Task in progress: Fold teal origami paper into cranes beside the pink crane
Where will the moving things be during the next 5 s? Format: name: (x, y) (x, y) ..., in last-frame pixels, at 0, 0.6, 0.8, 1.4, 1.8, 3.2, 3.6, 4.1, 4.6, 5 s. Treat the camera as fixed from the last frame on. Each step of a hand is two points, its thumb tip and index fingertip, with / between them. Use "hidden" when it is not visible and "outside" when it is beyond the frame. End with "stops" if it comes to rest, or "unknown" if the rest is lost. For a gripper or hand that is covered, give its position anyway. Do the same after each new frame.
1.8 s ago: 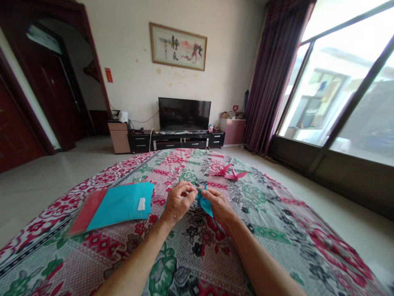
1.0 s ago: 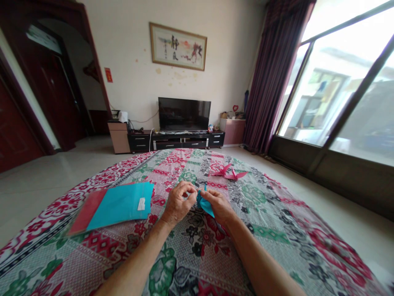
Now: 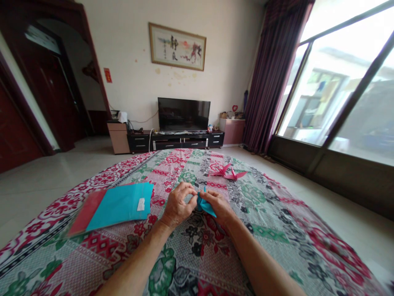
teal origami crane: (204, 203) (203, 204) (203, 204) (203, 201) (203, 200) (194, 192) stops
left hand: (193, 196)/(197, 196) (192, 195)/(195, 196) (192, 194)/(194, 196) (189, 191)/(188, 183) (197, 191)/(200, 199) (190, 191)/(192, 198) (191, 191)/(192, 196) (187, 189)/(187, 182) (193, 192)/(195, 185) (194, 194)/(195, 187)
right hand: (201, 192)/(203, 200) (200, 194)/(202, 201) (199, 194)/(201, 201) (204, 192)/(199, 190) (204, 191)/(198, 187) (196, 192)/(194, 193) (198, 193)/(196, 194) stops

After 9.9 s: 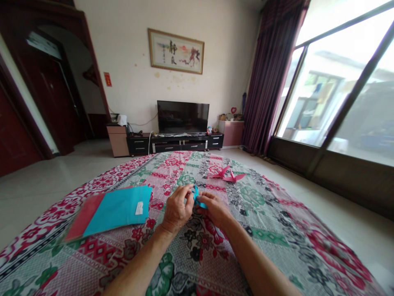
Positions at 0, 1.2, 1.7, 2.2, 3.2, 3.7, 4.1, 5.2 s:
left hand: (190, 194)/(194, 185) (192, 195)/(191, 187) (194, 193)/(192, 195) (192, 193)/(192, 188) (191, 193)/(194, 191) stops
right hand: (197, 197)/(196, 197) (199, 193)/(200, 191) (200, 192)/(200, 190) (200, 192)/(200, 190) (200, 192)/(201, 190) (200, 193)/(200, 190) (199, 193)/(200, 191) (198, 194)/(197, 193)

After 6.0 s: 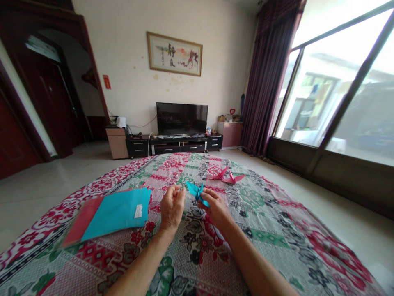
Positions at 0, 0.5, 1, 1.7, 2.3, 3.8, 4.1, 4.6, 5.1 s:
teal origami crane: (197, 193) (196, 193) (196, 195) (197, 203) (198, 211) (197, 214) stops
left hand: (185, 190)/(183, 189) (184, 191)/(185, 193) (190, 193)/(193, 191) (189, 197)/(194, 194) (190, 199)/(197, 196) (191, 200)/(197, 199) (191, 201)/(195, 200) (191, 202)/(195, 203) (191, 202)/(195, 205)
right hand: (201, 194)/(201, 192) (200, 194)/(200, 192) (199, 195)/(198, 194) (196, 201)/(195, 194) (194, 202)/(192, 196) (195, 202)/(192, 201) stops

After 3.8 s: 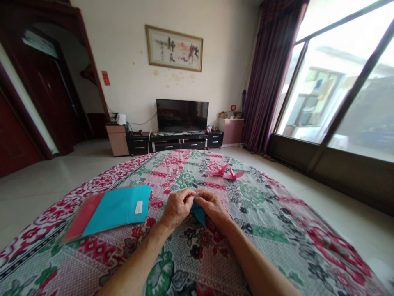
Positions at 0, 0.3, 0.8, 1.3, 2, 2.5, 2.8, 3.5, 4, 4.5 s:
teal origami crane: (198, 210) (198, 210) (199, 211) (199, 211) (200, 211) (200, 208) (197, 204) (189, 196) stops
left hand: (191, 197)/(197, 195) (191, 197)/(195, 196) (191, 198)/(195, 200) (191, 199)/(195, 201) (192, 200)/(198, 200) (193, 200)/(200, 199) (181, 193)/(182, 188) (184, 191)/(184, 195) (182, 191)/(182, 193) (181, 192)/(182, 188)
right hand: (195, 198)/(192, 197) (195, 198)/(191, 198) (195, 199)/(191, 198) (195, 200)/(191, 198) (197, 198)/(193, 197) (197, 196)/(195, 199) (199, 195)/(196, 198) (197, 192)/(195, 187) (194, 198)/(194, 192) (196, 196)/(196, 192)

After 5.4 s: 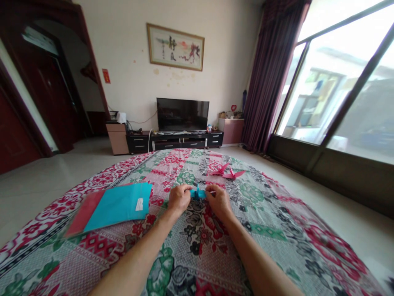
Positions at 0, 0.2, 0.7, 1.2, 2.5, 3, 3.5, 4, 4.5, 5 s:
left hand: (187, 191)/(193, 189) (189, 194)/(194, 191) (190, 194)/(195, 191) (191, 188)/(194, 188) (196, 192)/(198, 189) (197, 195)/(198, 189) (194, 192)/(196, 192) (195, 197)/(198, 200) (197, 202)/(199, 201) (200, 196)/(198, 200)
right hand: (207, 192)/(205, 191) (209, 194)/(203, 193) (205, 198)/(199, 195) (200, 195)/(199, 187) (200, 194)/(199, 188) (203, 196)/(199, 189) (204, 193)/(198, 191) (207, 197)/(199, 194) (208, 197)/(202, 199) (207, 194)/(203, 188)

